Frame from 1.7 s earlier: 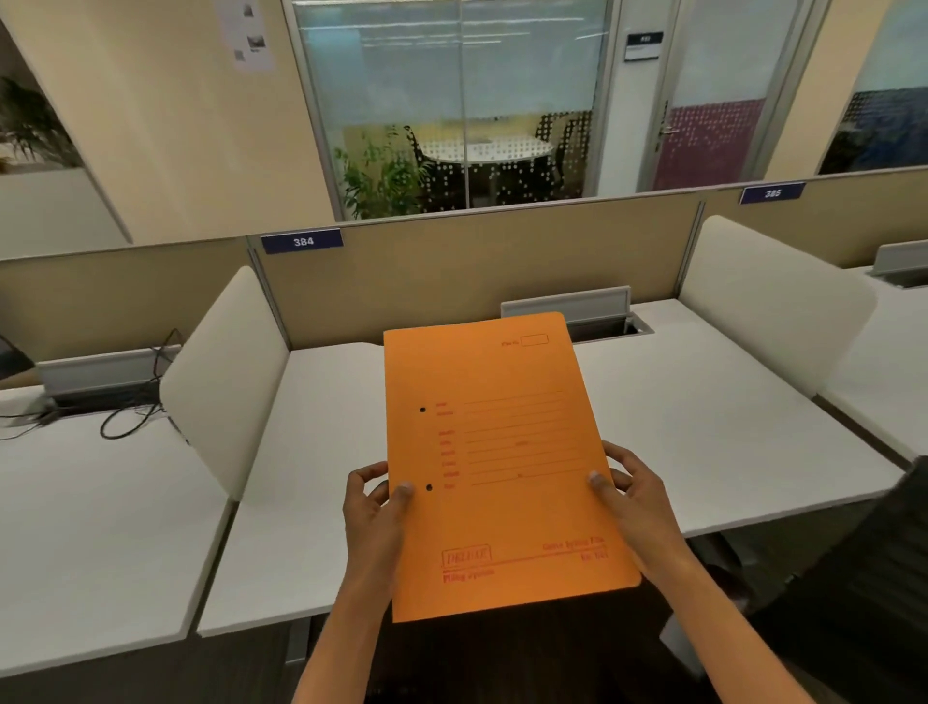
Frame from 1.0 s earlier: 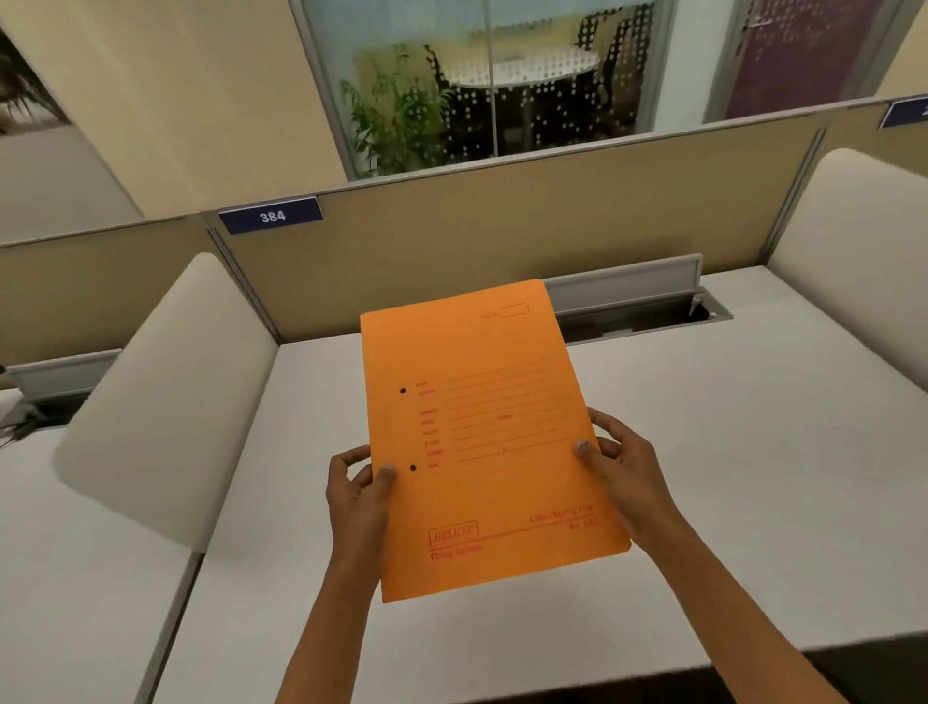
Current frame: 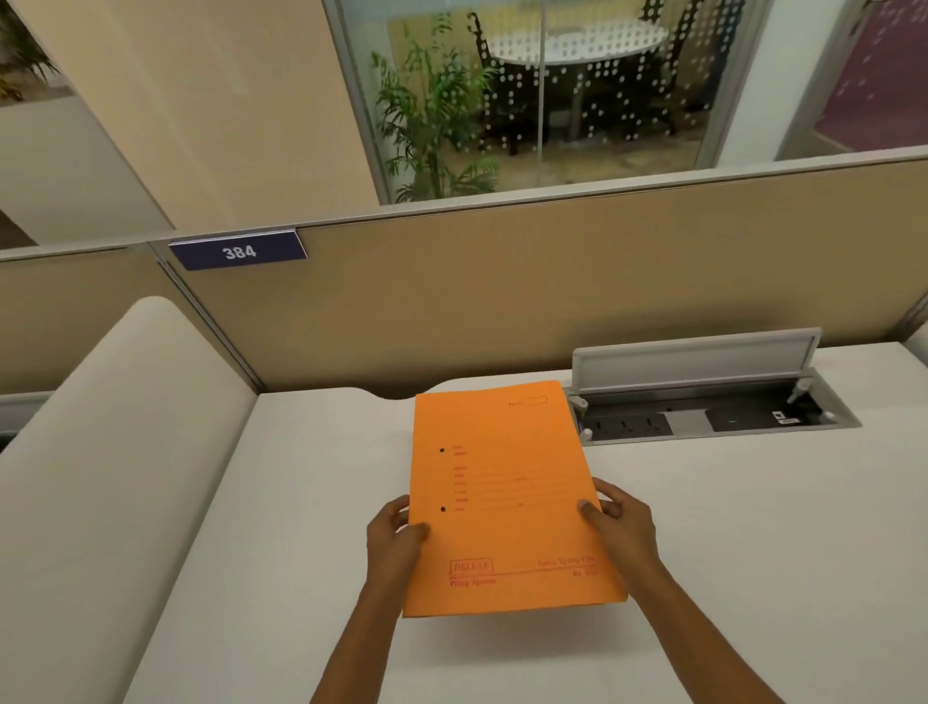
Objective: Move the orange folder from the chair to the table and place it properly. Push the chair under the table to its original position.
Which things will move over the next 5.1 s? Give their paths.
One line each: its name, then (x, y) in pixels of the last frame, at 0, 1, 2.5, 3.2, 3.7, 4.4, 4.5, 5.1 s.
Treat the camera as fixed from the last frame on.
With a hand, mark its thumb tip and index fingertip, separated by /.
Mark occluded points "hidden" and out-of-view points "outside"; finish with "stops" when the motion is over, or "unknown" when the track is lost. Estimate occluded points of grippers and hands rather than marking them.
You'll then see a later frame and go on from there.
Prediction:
orange folder: (503, 496) (497, 452) (516, 462) stops
left hand: (422, 531)/(420, 499) (435, 469)/(426, 455) (508, 484)/(491, 478) (755, 653)/(706, 639) outside unknown
right hand: (580, 503)/(586, 482) (555, 455)/(566, 444) (573, 504)/(594, 461) outside outside unknown

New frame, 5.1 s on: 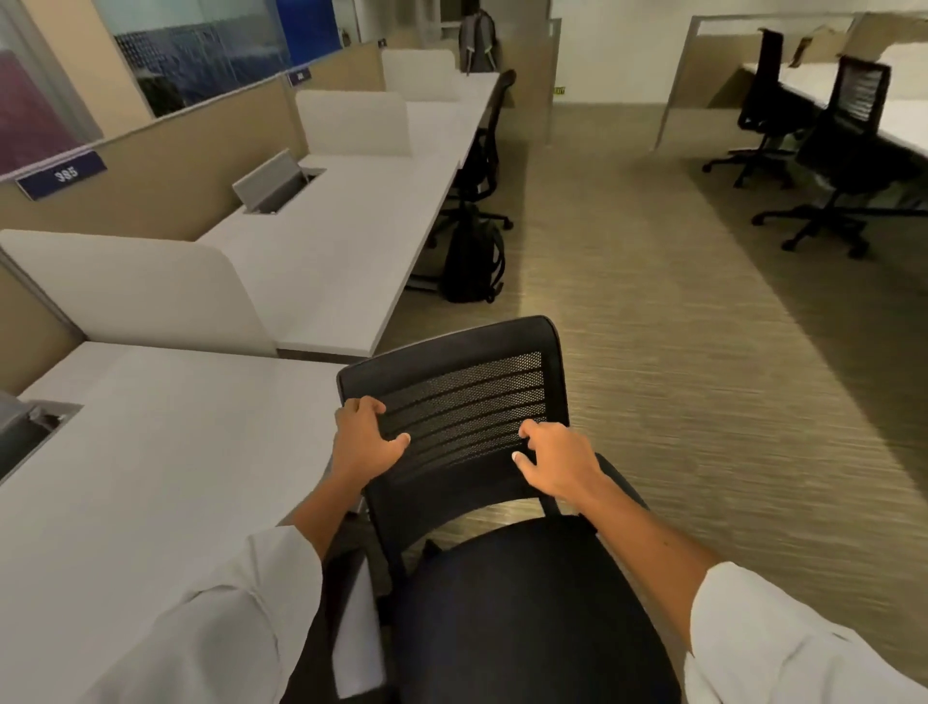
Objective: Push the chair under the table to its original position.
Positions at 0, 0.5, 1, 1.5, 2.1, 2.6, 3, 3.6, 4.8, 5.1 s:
black mesh-back office chair: (486, 523) (479, 507) (468, 490) (480, 506) (522, 533) (588, 544) (592, 581) outside outside outside
left hand: (410, 434)/(383, 411) (430, 387)/(386, 346) (441, 368)/(401, 338) (442, 372)/(404, 348) (499, 385)/(437, 378) (592, 384)/(507, 397) (666, 430)/(575, 415) (863, 613)/(750, 589) outside outside
right hand: (515, 450)/(521, 430) (490, 371)/(492, 323) (505, 379)/(492, 324) (519, 393)/(494, 334) (574, 432)/(537, 372) (736, 465)/(711, 422) (766, 436)/(715, 427) (866, 594)/(732, 561) outside/(773, 684) outside/(674, 657)

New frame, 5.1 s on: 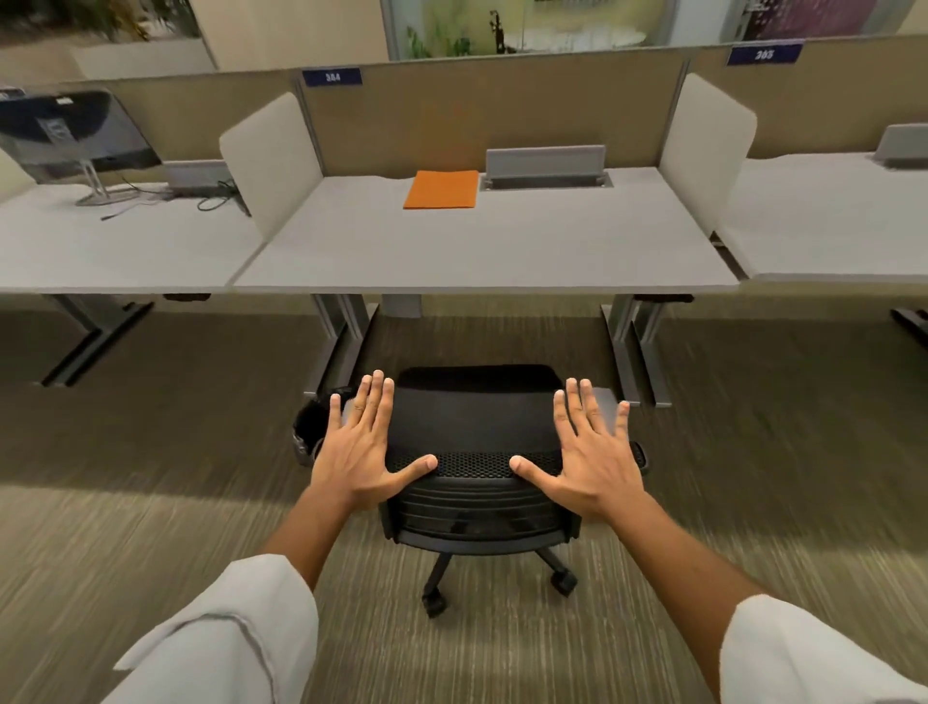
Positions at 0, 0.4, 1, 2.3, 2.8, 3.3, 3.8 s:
black mesh-back office chair: (476, 467) (453, 392) (469, 325) (463, 284) (457, 276) (461, 278) (469, 277)
left hand: (429, 456)/(385, 380) (414, 367)/(373, 315) (431, 294)/(394, 267) (434, 249)/(403, 223) (435, 242)/(403, 219) (437, 243)/(407, 221) (435, 241)/(411, 222)
right hand: (516, 457)/(563, 387) (490, 375)/(536, 330) (495, 306)/(531, 269) (484, 257)/(517, 225) (486, 250)/(517, 221) (490, 241)/(524, 217) (493, 241)/(523, 220)

